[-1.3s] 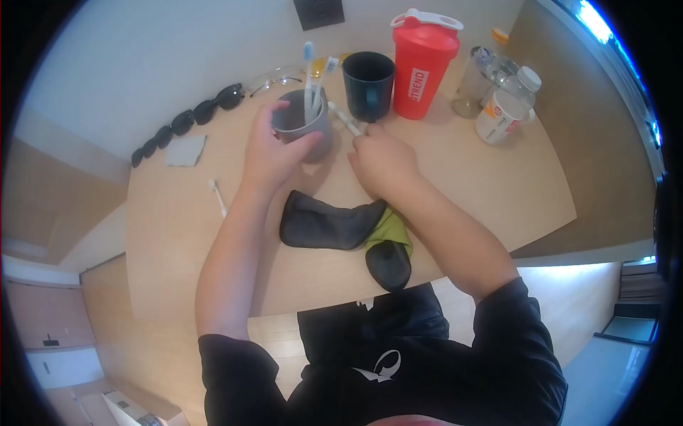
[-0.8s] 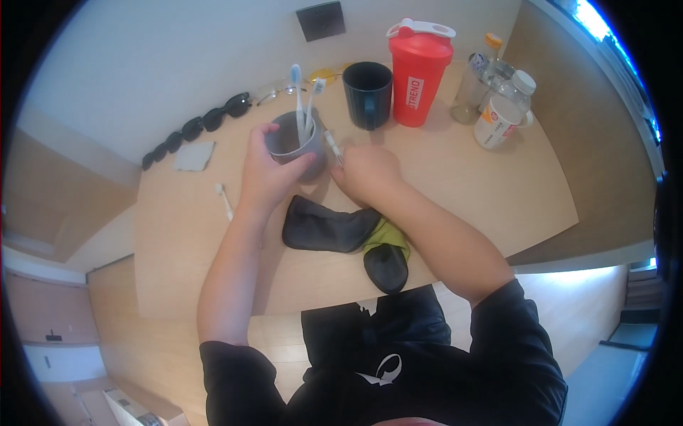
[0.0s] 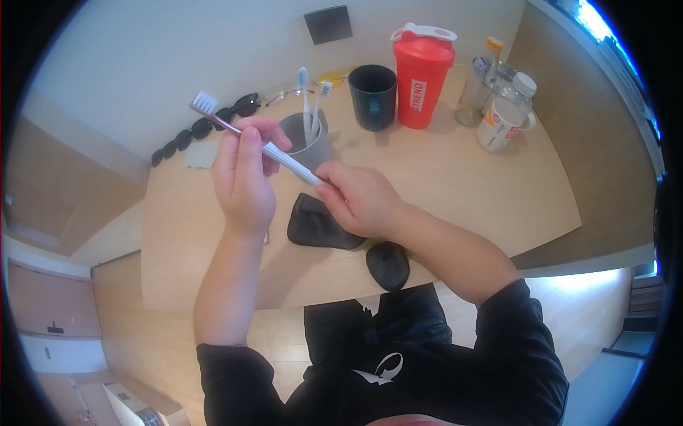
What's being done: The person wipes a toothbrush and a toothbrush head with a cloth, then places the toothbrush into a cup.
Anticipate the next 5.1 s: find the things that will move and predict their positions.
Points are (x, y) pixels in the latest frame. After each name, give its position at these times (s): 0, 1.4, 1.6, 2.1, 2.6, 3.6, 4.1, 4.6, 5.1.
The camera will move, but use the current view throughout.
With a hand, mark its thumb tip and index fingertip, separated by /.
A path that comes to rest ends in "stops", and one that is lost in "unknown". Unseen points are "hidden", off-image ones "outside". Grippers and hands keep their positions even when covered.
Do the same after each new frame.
white toothbrush with brown neck: (273, 152) (300, 145) stops
white electric toothbrush with clear neck: (266, 237) (266, 237) (261, 202) (240, 184) (248, 181) (273, 197) (261, 196) (261, 199) (269, 203)
gray and green cloth: (348, 237) (348, 237) (346, 238) (336, 233) (333, 230) (330, 225) (323, 222) (323, 221) (326, 234)
left hand: (246, 132)/(270, 125) (254, 183)/(242, 170) (268, 192)/(251, 193) (250, 183)/(248, 191) (259, 186)/(266, 183) (300, 205)/(299, 205) (289, 198)/(289, 205) (289, 204)/(288, 210) (296, 207)/(293, 214)
right hand: (320, 192)/(322, 181) (329, 221)/(336, 204) (333, 226)/(338, 207) (333, 216)/(333, 205) (337, 222)/(345, 215) (339, 219)/(348, 203) (329, 205)/(339, 197) (331, 191)/(340, 183) (330, 227)/(330, 206)

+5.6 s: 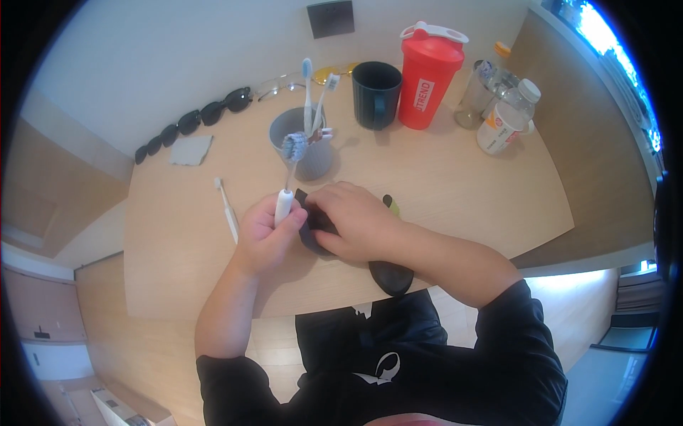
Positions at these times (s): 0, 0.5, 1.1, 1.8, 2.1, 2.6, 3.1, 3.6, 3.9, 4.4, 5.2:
white electric toothbrush with clear neck: (284, 206) (291, 206) (302, 202) (310, 203) (310, 201) (327, 176) (317, 185) (336, 181) (349, 184) (326, 234) (316, 237)
gray and green cloth: (327, 230) (328, 229) (340, 206) (339, 210) (343, 208) (359, 197) (348, 204) (354, 201) (348, 207) (337, 253) (330, 251)
left hand: (299, 212)/(297, 217) (304, 215)/(304, 217) (301, 207)/(308, 212) (309, 214)/(311, 217) (309, 212)/(307, 209) (303, 209)/(306, 204) (303, 213)/(291, 198) (307, 211)/(317, 215) (316, 229)/(313, 231) (300, 255)/(309, 213) (296, 241)/(298, 229)
right hand: (322, 234)/(315, 207) (325, 224)/(319, 212) (331, 186)/(322, 178) (325, 195)/(316, 190) (331, 186)/(321, 184) (350, 159)/(336, 153) (331, 183)/(325, 170) (347, 169)/(341, 158) (342, 193)/(331, 178) (332, 261)/(317, 251) (331, 257)/(314, 249)

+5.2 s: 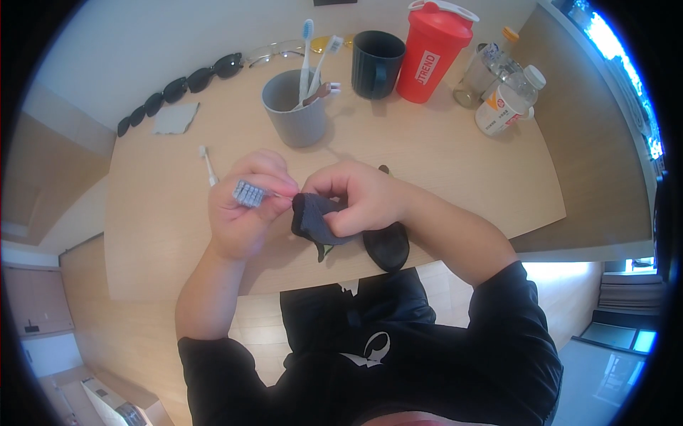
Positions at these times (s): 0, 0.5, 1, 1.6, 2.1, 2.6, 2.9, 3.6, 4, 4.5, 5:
white electric toothbrush with clear neck: (309, 206) (293, 179) (302, 189) (283, 166) (293, 174) (265, 169) (240, 155) (267, 176) (297, 171) (339, 140) (333, 168)
gray and green cloth: (323, 222) (306, 193) (316, 198) (321, 192) (315, 194) (311, 196) (318, 191) (315, 217) (311, 208) (322, 183) (313, 203)
left hand: (289, 208)/(290, 195) (253, 175)/(257, 167) (274, 182)/(276, 174) (238, 161)/(235, 148) (277, 172)/(261, 162) (233, 153)/(222, 159) (190, 148)/(192, 155) (234, 161)/(232, 153) (282, 171)/(286, 156) (295, 200)/(303, 167) (291, 200)/(286, 167)
right hand: (326, 228)/(305, 219) (316, 197)/(305, 177) (303, 203)/(309, 186) (308, 195)/(313, 181) (298, 199)/(313, 181) (298, 200)/(310, 182) (305, 188)/(317, 174) (297, 208)/(310, 214) (298, 192)/(289, 188) (322, 151)/(314, 135) (321, 191)/(307, 172)

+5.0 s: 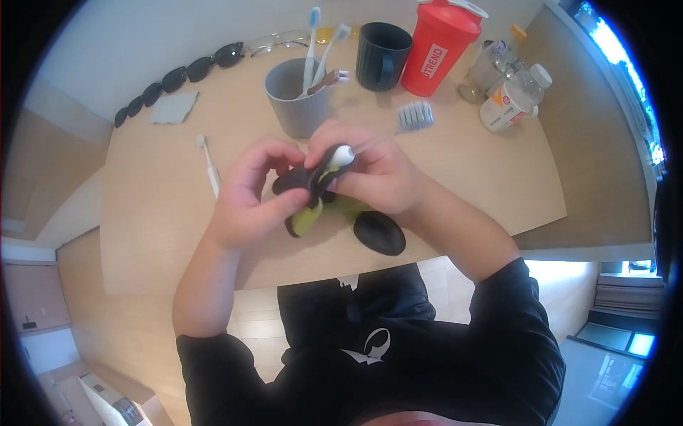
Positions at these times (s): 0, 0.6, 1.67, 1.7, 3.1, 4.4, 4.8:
white electric toothbrush with clear neck: (339, 159) (332, 146) (332, 154) stops
left hand: (295, 191)/(290, 157) (313, 179)/(308, 162) (318, 184)/(308, 171) stops
right hand: (327, 182)/(313, 161) (336, 129)/(324, 135) (342, 134)/(332, 146) (343, 134)/(333, 146) (333, 134)/(325, 146) stops

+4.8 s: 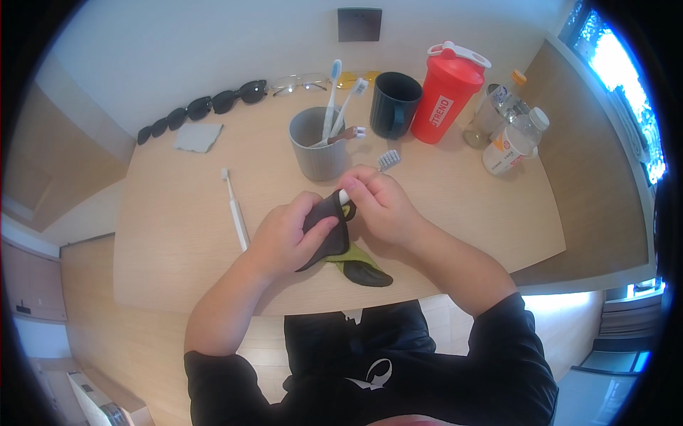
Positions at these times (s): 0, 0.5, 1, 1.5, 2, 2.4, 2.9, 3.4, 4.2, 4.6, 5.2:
white electric toothbrush with clear neck: (343, 197) (343, 197) (343, 197) (342, 197) (342, 197) (343, 197) (368, 170) (364, 176) (370, 176) (340, 206) (341, 208)
right hand: (346, 183)/(338, 190) (346, 183)/(340, 191) (346, 183)/(340, 191) (346, 183)/(340, 190) (344, 182)/(339, 191) (345, 183)/(340, 191) (389, 138)/(384, 156) (386, 147)/(382, 163) (398, 146)/(388, 159) (344, 195)/(343, 198) (340, 201)/(338, 205)

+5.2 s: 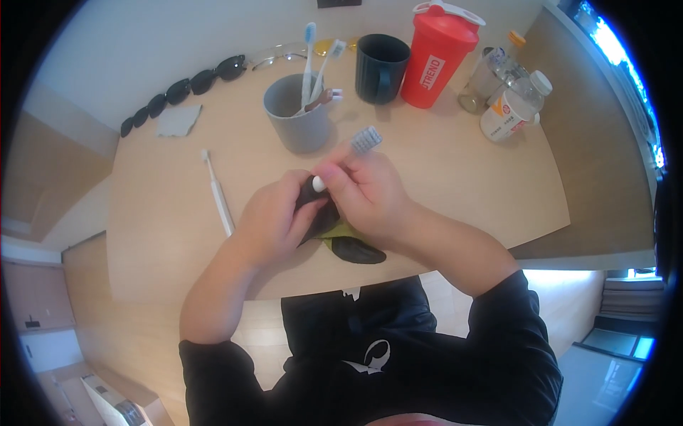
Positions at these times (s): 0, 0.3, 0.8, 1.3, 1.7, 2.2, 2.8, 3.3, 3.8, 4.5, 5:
white electric toothbrush with clear neck: (322, 181) (338, 165) (326, 171) (332, 162) (334, 169) (356, 165) (381, 163) (362, 140) (315, 163) (382, 152) (410, 117)
gray and green cloth: (323, 218) (321, 214) (325, 216) (322, 216) (324, 217) (328, 213) (324, 215) (296, 192) (288, 190) (325, 192) (296, 194)
left hand: (319, 204)/(316, 181) (319, 200)/(312, 182) (322, 200)/(313, 185) (314, 200)/(312, 182) (318, 200)/(312, 186) (323, 212)/(314, 194) (319, 212)/(313, 192) (260, 165)/(282, 146) (227, 163)/(266, 140) (334, 222)/(317, 189) (246, 190)/(276, 167)
right hand: (320, 173)/(319, 178) (355, 141)/(343, 150) (334, 158)/(338, 153) (314, 183)/(320, 175) (320, 181)/(319, 171) (342, 177)/(336, 163) (371, 175)/(361, 156) (359, 156)/(349, 146) (320, 182)/(327, 156) (346, 173)/(343, 157) (371, 136)/(372, 134)

